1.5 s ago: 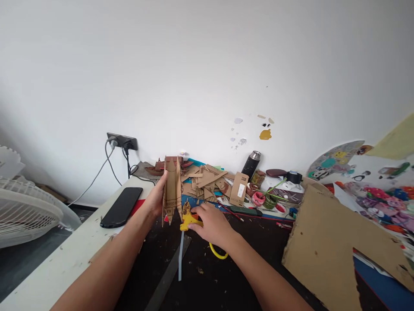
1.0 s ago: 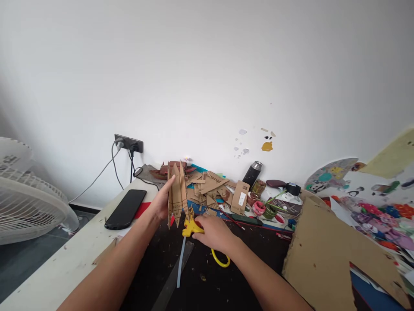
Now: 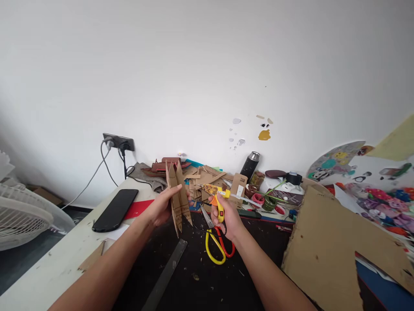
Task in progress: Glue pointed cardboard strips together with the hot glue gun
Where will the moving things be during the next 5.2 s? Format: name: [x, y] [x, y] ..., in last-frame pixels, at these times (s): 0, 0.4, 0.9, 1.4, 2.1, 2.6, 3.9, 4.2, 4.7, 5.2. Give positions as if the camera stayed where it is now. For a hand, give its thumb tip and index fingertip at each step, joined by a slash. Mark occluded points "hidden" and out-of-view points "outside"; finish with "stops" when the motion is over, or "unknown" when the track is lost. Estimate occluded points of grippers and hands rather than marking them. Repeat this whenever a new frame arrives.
pointed cardboard strip assembly: [177, 197] [188, 209] [190, 214] [192, 216] stops
yellow hot glue gun: [217, 193] [230, 194] [231, 197] [229, 200] [230, 199] stops
left hand: [184, 186]/[186, 190] [201, 200]/[196, 204] [201, 205]/[199, 209] [205, 207]/[200, 212] [207, 208]/[201, 214] [208, 208]/[200, 213] [208, 207]/[201, 214] [208, 207]/[201, 215] [208, 207]/[201, 214] [207, 208]/[201, 211]
right hand: [217, 193]/[210, 200] [229, 195]/[219, 203] [226, 199]/[217, 210] [222, 202]/[219, 220] [222, 202]/[222, 221] [222, 202]/[217, 217] [221, 202]/[216, 213] [221, 202]/[217, 213] [222, 201]/[219, 217] [222, 201]/[225, 220]

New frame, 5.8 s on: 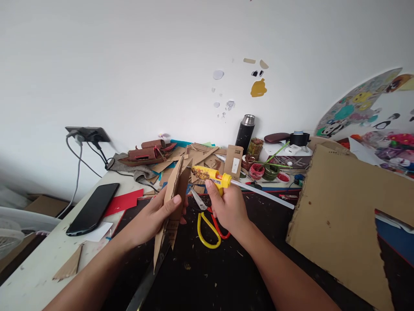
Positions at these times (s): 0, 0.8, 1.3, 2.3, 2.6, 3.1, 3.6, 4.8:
yellow hot glue gun: [214, 176] [217, 174] [218, 173] [220, 173] [221, 172] [222, 172] [222, 171] [217, 175]
right hand: [206, 181]/[214, 204] [208, 179]/[212, 203] [209, 178]/[212, 202] [212, 175]/[218, 204] [213, 175]/[220, 205] [213, 174]/[219, 203] [214, 174]/[220, 202] [209, 179]/[216, 202]

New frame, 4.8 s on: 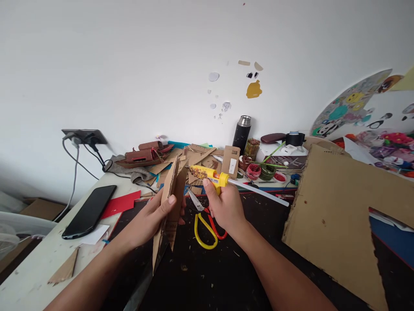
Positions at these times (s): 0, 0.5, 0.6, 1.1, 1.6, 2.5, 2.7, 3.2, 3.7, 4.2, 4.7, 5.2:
pointed cardboard strip assembly: [168, 208] [168, 209] [168, 209] [168, 209] [158, 198] [137, 197] [140, 198] [150, 207] [189, 226] [190, 225] [193, 224] [188, 223]
yellow hot glue gun: [212, 175] [210, 177] [210, 177] [208, 178] [202, 182] [171, 231] [170, 236] [168, 244] stops
left hand: [178, 194]/[182, 192] [177, 194]/[182, 188] [177, 194]/[181, 188] [177, 193]/[181, 189] [161, 182]/[170, 190] [132, 173]/[154, 182] [135, 173]/[156, 185] [153, 182]/[167, 193] [186, 200]/[191, 192] [183, 186]/[180, 192] [185, 188]/[181, 194] [187, 185]/[183, 191]
right hand: [204, 180]/[212, 203] [203, 181]/[211, 203] [202, 182]/[212, 203] [201, 183]/[210, 203] [196, 188]/[202, 204] [172, 243]/[180, 227] [173, 248]/[177, 230] [175, 218]/[175, 210] [195, 187]/[194, 193] [196, 189]/[196, 195] [198, 185]/[198, 191] [199, 187]/[201, 195]

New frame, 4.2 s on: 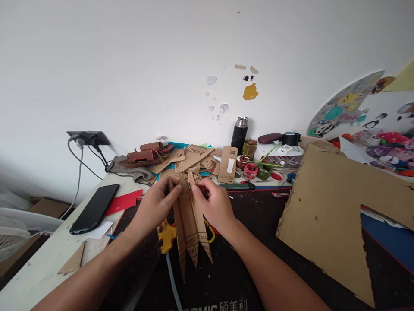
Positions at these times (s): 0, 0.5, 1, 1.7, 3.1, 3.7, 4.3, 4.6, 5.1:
pointed cardboard strip assembly: [188, 220] [192, 220] [187, 218] [185, 220] [178, 222] [178, 224] [177, 221] stops
left hand: [182, 184]/[179, 189] [184, 186]/[180, 191] [186, 183]/[182, 188] [189, 182]/[187, 188] [192, 179]/[186, 185] [193, 180]/[188, 186] [195, 179]/[189, 186] [196, 180]/[191, 186] [197, 180]/[194, 185]
right hand: [194, 187]/[194, 193] [196, 183]/[197, 188] [197, 185]/[199, 192] [196, 186]/[198, 192] [201, 184]/[205, 193] [201, 184]/[204, 192] [201, 184]/[202, 192] [200, 184]/[199, 191] [201, 184]/[198, 190]

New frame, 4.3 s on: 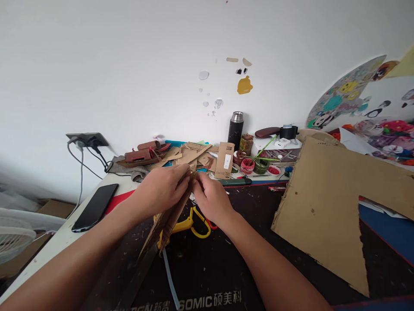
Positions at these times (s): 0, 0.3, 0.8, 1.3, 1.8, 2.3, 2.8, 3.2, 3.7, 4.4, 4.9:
left hand: [188, 176]/[182, 183] [189, 177]/[184, 183] [189, 176]/[187, 182] [190, 176]/[186, 182] [191, 176]/[187, 182] [192, 175]/[189, 181] stops

